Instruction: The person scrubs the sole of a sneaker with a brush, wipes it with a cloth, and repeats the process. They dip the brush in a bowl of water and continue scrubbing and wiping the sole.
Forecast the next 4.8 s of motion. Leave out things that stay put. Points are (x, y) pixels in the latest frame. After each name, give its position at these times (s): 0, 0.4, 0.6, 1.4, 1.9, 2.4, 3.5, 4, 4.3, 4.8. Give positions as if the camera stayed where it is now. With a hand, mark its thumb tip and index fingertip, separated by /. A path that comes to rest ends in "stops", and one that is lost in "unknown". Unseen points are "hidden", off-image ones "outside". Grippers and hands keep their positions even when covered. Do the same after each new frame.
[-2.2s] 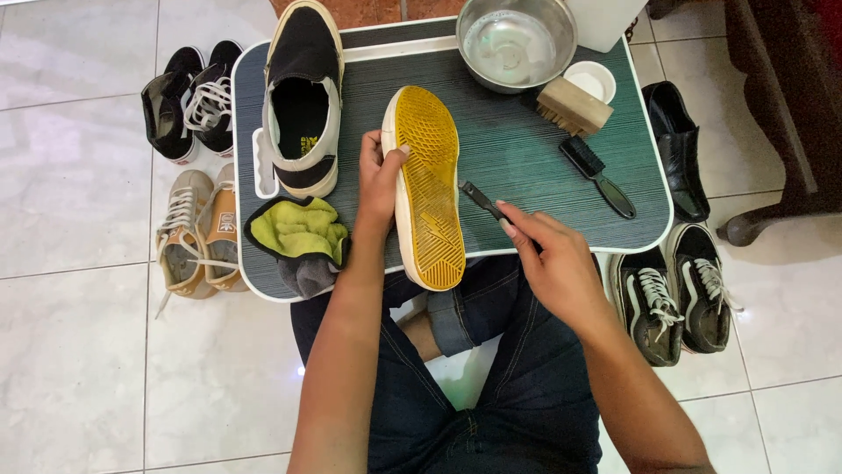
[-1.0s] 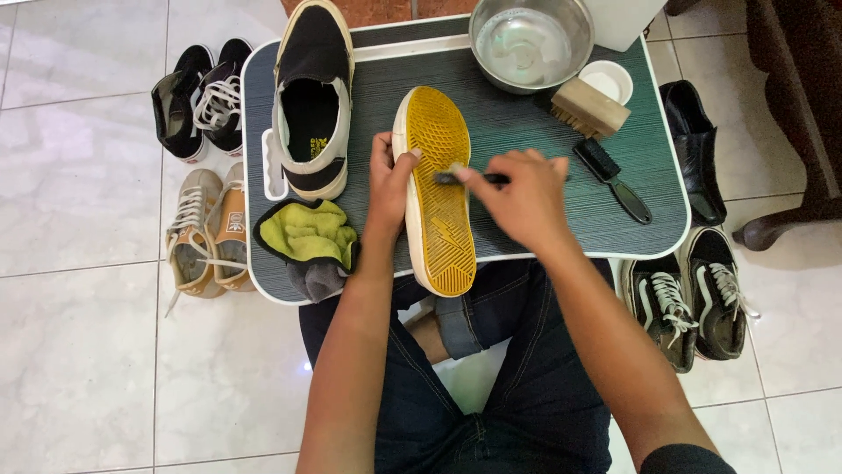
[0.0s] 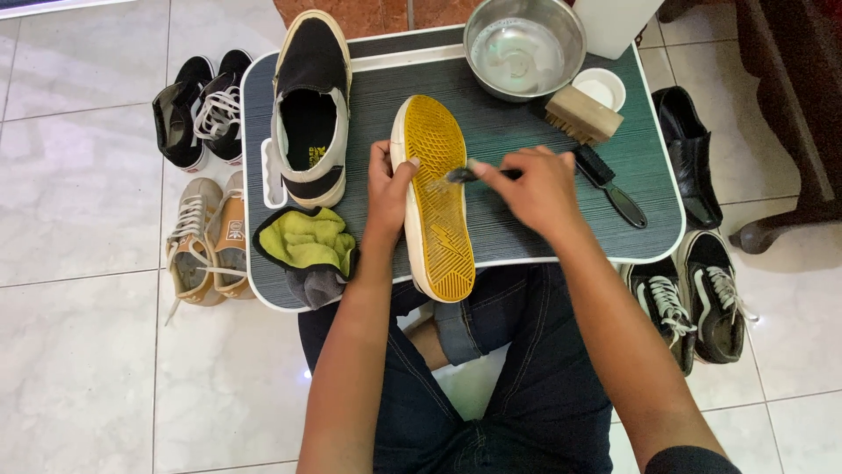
thin black toothbrush: (500, 174) (489, 194) (500, 167) (490, 171) (495, 161) (493, 166) (513, 158) (548, 58) stops
right hand: (474, 166)/(504, 185) (456, 194)/(486, 199) (470, 166)/(501, 179) (459, 177)/(484, 178) (471, 162)/(495, 166) (466, 169)/(488, 171) (487, 148)/(513, 166) (546, 57)/(558, 73) (534, 57)/(557, 56) (538, 56)/(559, 56)

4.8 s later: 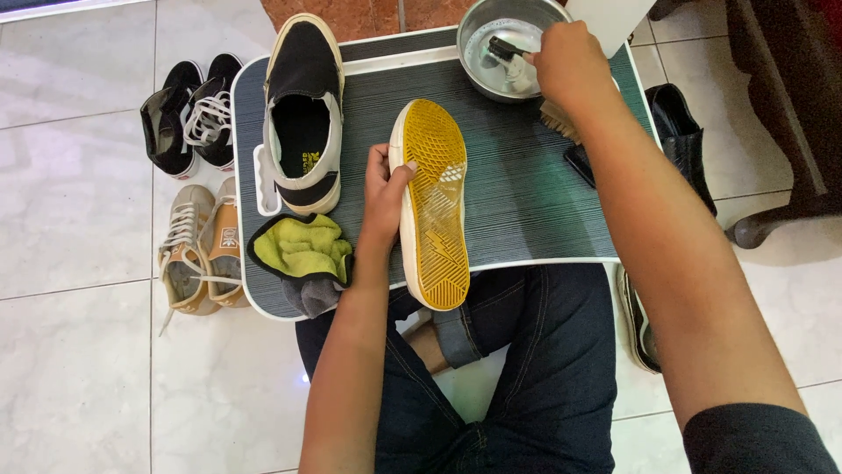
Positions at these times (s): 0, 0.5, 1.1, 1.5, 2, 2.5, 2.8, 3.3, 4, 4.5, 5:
thin black toothbrush: (535, 59) (556, 33) (554, 62) (484, 176) (474, 179) (474, 173) (465, 202) (472, 201) (466, 200) (468, 203) (460, 202)
right hand: (529, 56)/(551, 55) (559, 31)/(572, 40) (536, 42)/(569, 89) (454, 171)/(492, 186) (445, 187)/(482, 182) (444, 182)/(481, 178) (426, 232)/(463, 214) (437, 227)/(472, 212) (432, 225)/(460, 209) (433, 228)/(462, 212) (422, 227)/(454, 211)

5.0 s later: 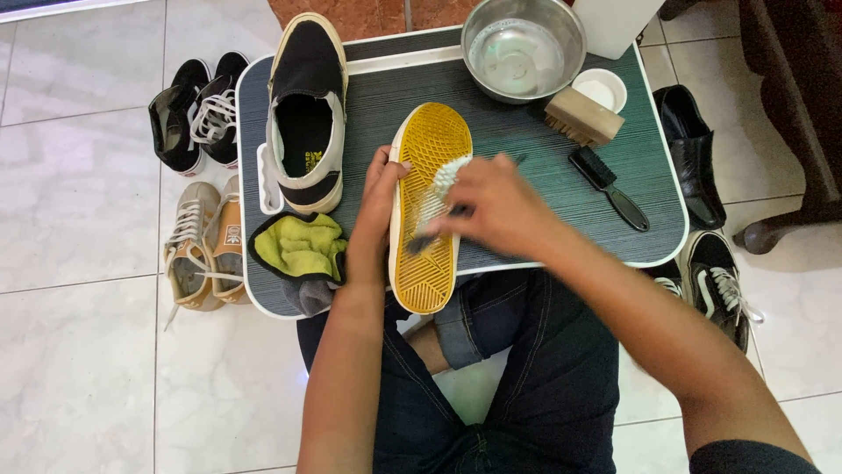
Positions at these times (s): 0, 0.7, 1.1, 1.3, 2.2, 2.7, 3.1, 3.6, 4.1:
thin black toothbrush: (464, 205) (495, 150) (482, 183) (499, 160) (490, 168) (480, 183) (453, 248) (460, 239) (456, 237)
right hand: (426, 230)/(458, 214) (467, 154)/(505, 152) (451, 191)/(486, 191) (466, 168)/(501, 169) (462, 170)/(497, 173) (450, 195)/(486, 184) (423, 289)/(453, 254) (427, 273)/(463, 247) (422, 268)/(458, 244)

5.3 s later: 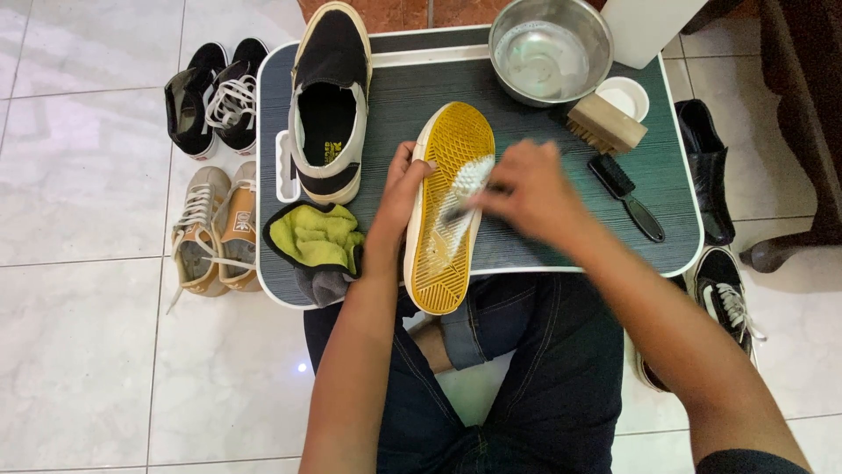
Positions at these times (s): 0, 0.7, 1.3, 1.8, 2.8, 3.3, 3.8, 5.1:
thin black toothbrush: (495, 191) (506, 182) (474, 242) (486, 216) (495, 179) (507, 166) (508, 166) (580, 129)
right hand: (462, 203)/(493, 192) (476, 195)/(509, 186) (444, 277)/(461, 248) (450, 244)/(471, 222) (459, 193)/(494, 184) (476, 177)/(514, 172) (475, 169)/(514, 175) (606, 123)/(550, 145)

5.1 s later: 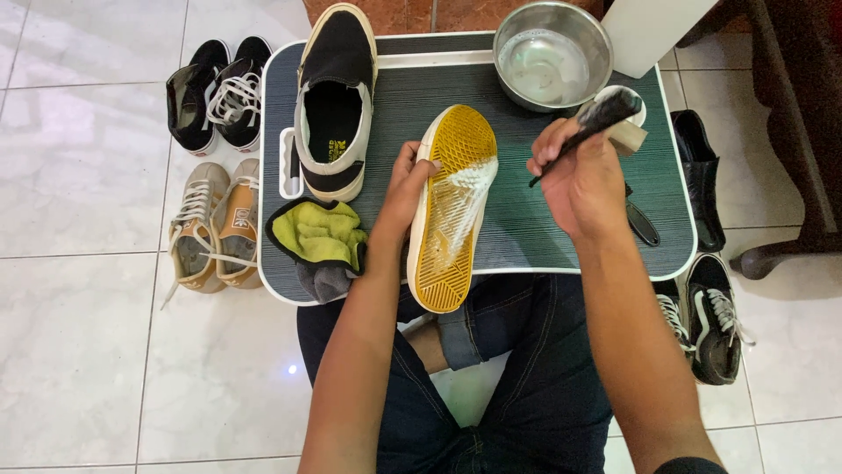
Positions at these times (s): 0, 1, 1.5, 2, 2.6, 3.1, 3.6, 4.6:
thin black toothbrush: (583, 134) (530, 171) (501, 179) (511, 153) (520, 156) (494, 177) (515, 164) (443, 150)
right hand: (608, 128)/(552, 149) (485, 177)/(483, 174) (461, 188)/(455, 184) (470, 164)/(459, 170) (476, 165)/(470, 170) (463, 179)/(454, 178) (471, 174)/(464, 178) (446, 172)/(450, 187)

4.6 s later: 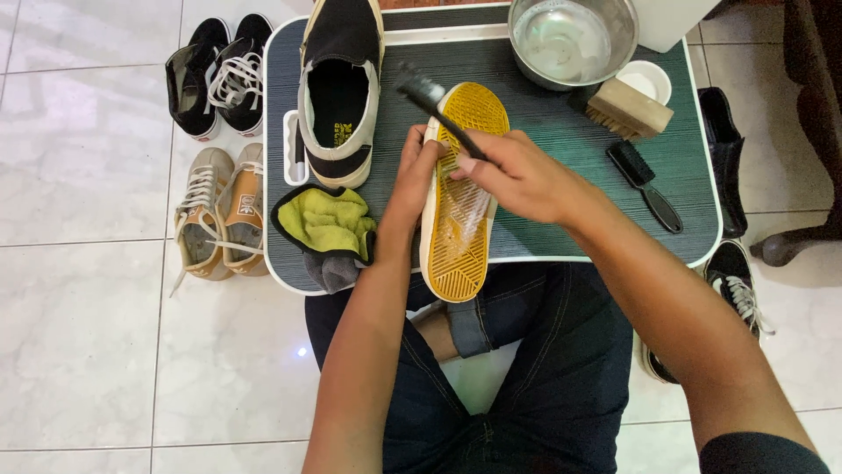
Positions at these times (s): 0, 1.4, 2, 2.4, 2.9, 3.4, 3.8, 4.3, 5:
thin black toothbrush: (455, 132) (451, 115) (425, 145) (417, 141) (517, 149) (516, 168) (515, 145) (532, 158) (570, 163)
left hand: (445, 150)/(441, 141) (445, 146)/(442, 136) (442, 139)/(438, 140) (443, 136)/(442, 136) (452, 148)/(446, 139) (431, 126)/(437, 141) (430, 127)/(435, 141) (430, 124)/(438, 141) (450, 131)/(444, 137)
right hand: (459, 155)/(462, 172) (461, 147)/(477, 173) (444, 168)/(455, 179) (430, 162)/(412, 144) (532, 143)/(521, 148) (501, 169)/(505, 165) (505, 149)/(512, 146) (524, 161)/(533, 157) (579, 182)/(576, 158)

